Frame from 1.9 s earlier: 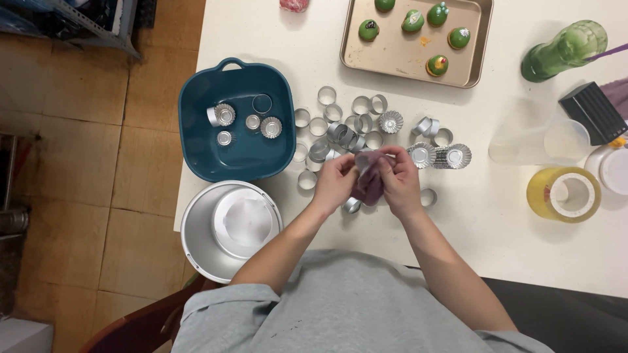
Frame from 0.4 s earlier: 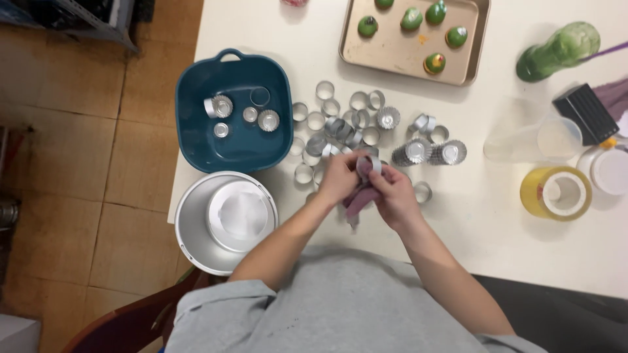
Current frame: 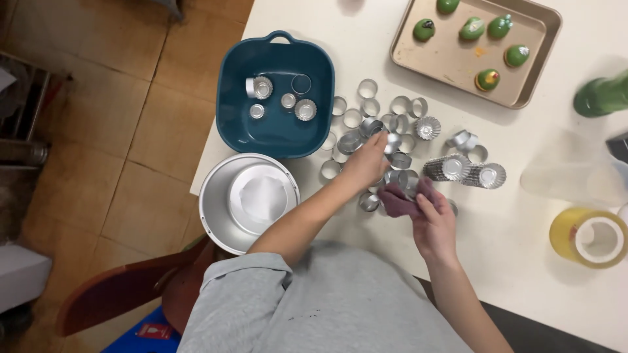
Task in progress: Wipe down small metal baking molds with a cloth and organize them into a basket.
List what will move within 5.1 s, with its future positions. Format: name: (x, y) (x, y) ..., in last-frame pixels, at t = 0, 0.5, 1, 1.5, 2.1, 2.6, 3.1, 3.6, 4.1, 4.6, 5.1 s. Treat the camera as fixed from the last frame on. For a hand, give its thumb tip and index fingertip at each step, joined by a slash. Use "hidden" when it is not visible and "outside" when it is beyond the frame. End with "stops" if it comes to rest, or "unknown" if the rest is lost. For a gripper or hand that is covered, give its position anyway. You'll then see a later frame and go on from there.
purple cloth: (402, 200) (398, 218) (399, 210) (366, 157) (345, 136) (393, 141) (415, 161) (444, 183) (455, 199) (458, 194) (456, 203)
smooth metal ring mold: (391, 143) (391, 128) stops
fluted metal tart mold: (305, 110) (311, 121) (300, 107) (297, 123) (338, 144) (384, 168) (396, 163) (457, 172) (454, 164) (450, 155) (447, 147)
smooth metal ring mold: (251, 88) (251, 88) (251, 88) (251, 88) (251, 88) (251, 88) (251, 88) (251, 88) (251, 88) (251, 88) (264, 76)
left hand: (386, 156)/(387, 134) (306, 114)/(312, 108) (315, 112)/(306, 93) (273, 98)/(298, 104) (325, 112)/(345, 113) (362, 137)/(383, 132) (388, 173)/(391, 183) (429, 159)/(418, 164) (460, 136)/(438, 127) (456, 149)/(446, 136) (250, 76)/(240, 66)
right hand: (424, 198)/(426, 186) (416, 210)/(416, 201) (417, 203)/(418, 194) (375, 136)/(374, 129) (347, 166)/(340, 136) (400, 156)/(400, 144) (401, 175)/(413, 162) (439, 186)/(454, 168) (468, 199)/(473, 185) (481, 177)/(476, 173) (474, 198)/(467, 193)

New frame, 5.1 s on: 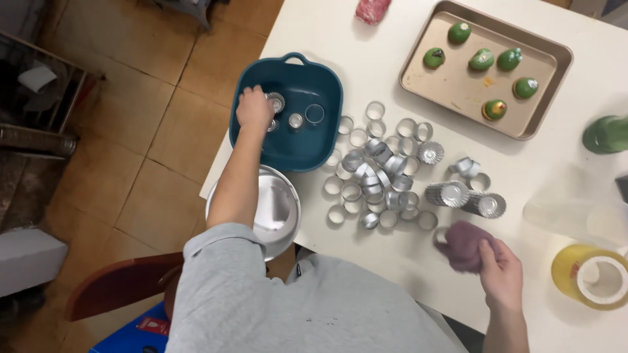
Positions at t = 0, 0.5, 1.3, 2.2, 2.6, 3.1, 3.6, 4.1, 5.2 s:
purple cloth: (465, 245) (462, 232) (427, 204) (408, 222) (464, 215) (446, 235) (432, 224) (427, 230) (404, 189)
smooth metal ring mold: (285, 108) (297, 102) (423, 201) (398, 178) (389, 170) (421, 167) stops
fluted metal tart mold: (275, 102) (275, 102) (275, 102) (275, 102) (275, 102) (291, 106) (297, 108) (278, 97) (397, 186)
left hand: (272, 102)/(263, 92) (299, 110)/(292, 106) (416, 198)/(418, 196) (400, 215)/(408, 211) (384, 181)/(382, 168) (297, 112)/(284, 89) (303, 123)/(292, 107) (275, 104)/(277, 94) (371, 162)/(391, 165)
right hand: (484, 242)/(478, 236) (483, 227)/(464, 216) (436, 210)/(440, 201) (419, 221)/(419, 214) (480, 220)/(486, 213) (465, 236)/(469, 228) (448, 224)/(451, 217) (443, 225)/(446, 216) (408, 183)/(398, 178)

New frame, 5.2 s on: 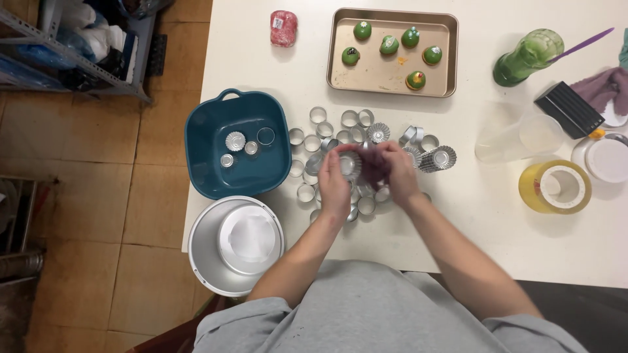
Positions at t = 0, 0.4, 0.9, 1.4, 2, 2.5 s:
purple cloth: (372, 167) (368, 159) (401, 188) (429, 201) (410, 212) (401, 202)
fluted metal tart mold: (348, 165) (377, 161) (404, 157) (412, 147) stops
fluted metal tart mold: (235, 141) (235, 141) (235, 141) (235, 141) (243, 131) (231, 125)
left hand: (333, 152)/(352, 148) (358, 167)/(354, 173) (381, 156)/(374, 166) (348, 127)/(336, 138) (235, 130)/(236, 127) (238, 134)/(237, 125)
right hand: (373, 159)/(363, 159) (363, 171)/(362, 160) (403, 195)/(403, 187) (442, 201)/(439, 192) (421, 204)/(415, 196) (407, 196)/(402, 191)

